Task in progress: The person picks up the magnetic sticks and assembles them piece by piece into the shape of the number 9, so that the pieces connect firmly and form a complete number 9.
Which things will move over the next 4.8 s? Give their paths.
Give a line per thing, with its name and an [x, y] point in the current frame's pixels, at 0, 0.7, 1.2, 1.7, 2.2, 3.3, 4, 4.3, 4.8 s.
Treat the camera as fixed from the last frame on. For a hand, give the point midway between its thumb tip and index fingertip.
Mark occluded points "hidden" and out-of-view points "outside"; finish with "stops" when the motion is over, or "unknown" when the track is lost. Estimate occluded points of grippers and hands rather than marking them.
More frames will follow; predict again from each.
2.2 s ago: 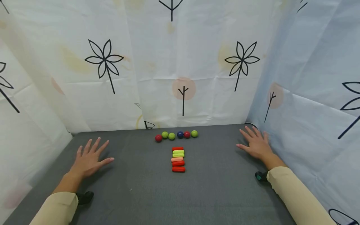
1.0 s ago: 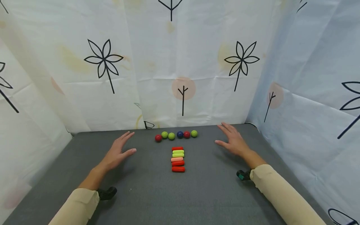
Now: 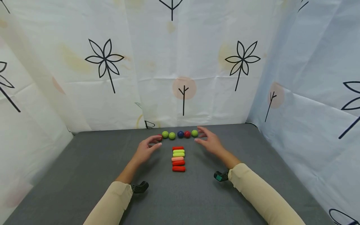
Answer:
left hand: [160, 141] [171, 144] [173, 147] [173, 147] [173, 145] stops
right hand: [195, 134] [182, 140] [181, 146] [180, 147] [180, 145] [186, 135] [191, 133] [193, 135] [190, 138]

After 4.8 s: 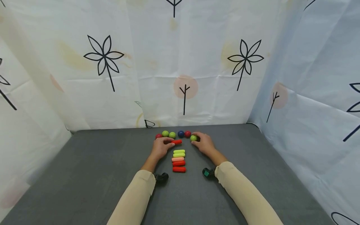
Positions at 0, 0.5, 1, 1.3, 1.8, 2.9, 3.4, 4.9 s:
green magnetic ball: [193, 139] [187, 140] [186, 141] [188, 141] [189, 142] [189, 142] [189, 142] [186, 142]
red magnetic ball: [159, 136] [159, 136] [159, 136] [159, 136] [159, 136] [159, 137] [162, 140] [170, 143]
left hand: [173, 143] [174, 143] [174, 143] [173, 143] [165, 139] [159, 136] [162, 139] [176, 144]
right hand: [191, 138] [184, 140] [183, 141] [185, 141] [187, 142] [187, 142] [187, 142] [184, 142]

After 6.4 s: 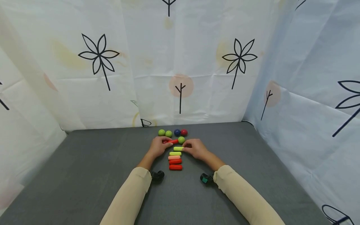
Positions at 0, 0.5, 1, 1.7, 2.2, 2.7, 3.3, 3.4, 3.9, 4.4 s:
yellow magnetic stick: [179, 149] [188, 142] [187, 140] [187, 143] [187, 147] stops
red magnetic ball: [184, 133] [184, 133] [184, 133] [184, 133] [184, 133] [184, 133] [191, 135] [191, 136] [195, 143] [193, 150]
right hand: [181, 149] [190, 144] [188, 141] [188, 144] [188, 133] [182, 133] [187, 137] [187, 138] [190, 144] [187, 148]

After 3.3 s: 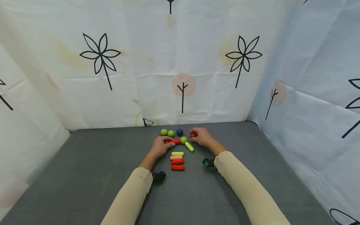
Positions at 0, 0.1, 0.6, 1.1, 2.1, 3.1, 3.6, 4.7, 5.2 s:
red magnetic stick: [175, 142] [175, 142] [175, 142] [175, 142] [175, 141] [179, 142] [184, 140] stops
green magnetic ball: [183, 140] [184, 140] [184, 140] [183, 140] [183, 140] [189, 141] [193, 139] stops
red magnetic ball: [167, 142] [166, 142] [166, 142] [166, 142] [166, 142] [171, 142] [175, 139] stops
red magnetic ball: [193, 135] [194, 136] [198, 143] [196, 150] [195, 148] [198, 154] stops
left hand: [174, 143] [173, 143] [173, 143] [174, 143] [173, 142] [173, 142] [175, 141] [168, 136] [172, 147]
right hand: [189, 137] [190, 138] [193, 144] [189, 149] [188, 147] [195, 156] [196, 155] stops

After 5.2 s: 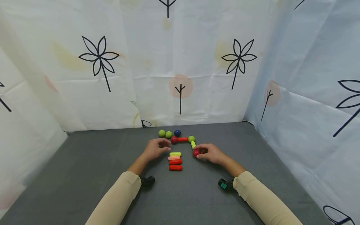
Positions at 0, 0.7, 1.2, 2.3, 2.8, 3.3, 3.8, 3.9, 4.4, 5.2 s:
yellow magnetic stick: [175, 154] [176, 154] [179, 153] [187, 153] stops
left hand: [169, 148] [172, 153] [175, 152] [183, 152] [183, 151] [170, 139] [166, 136] [166, 135] [162, 138] [160, 138]

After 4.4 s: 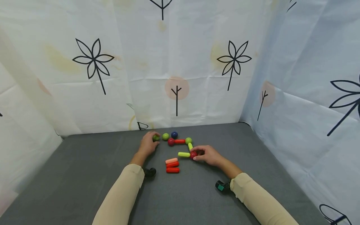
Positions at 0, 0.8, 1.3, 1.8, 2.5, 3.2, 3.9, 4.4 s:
green magnetic ball: [156, 138] [156, 140] [162, 142] [170, 149] [174, 153] stops
left hand: [159, 140] [157, 140] [162, 142] [171, 149] [174, 152] [169, 157] [168, 158] [165, 150]

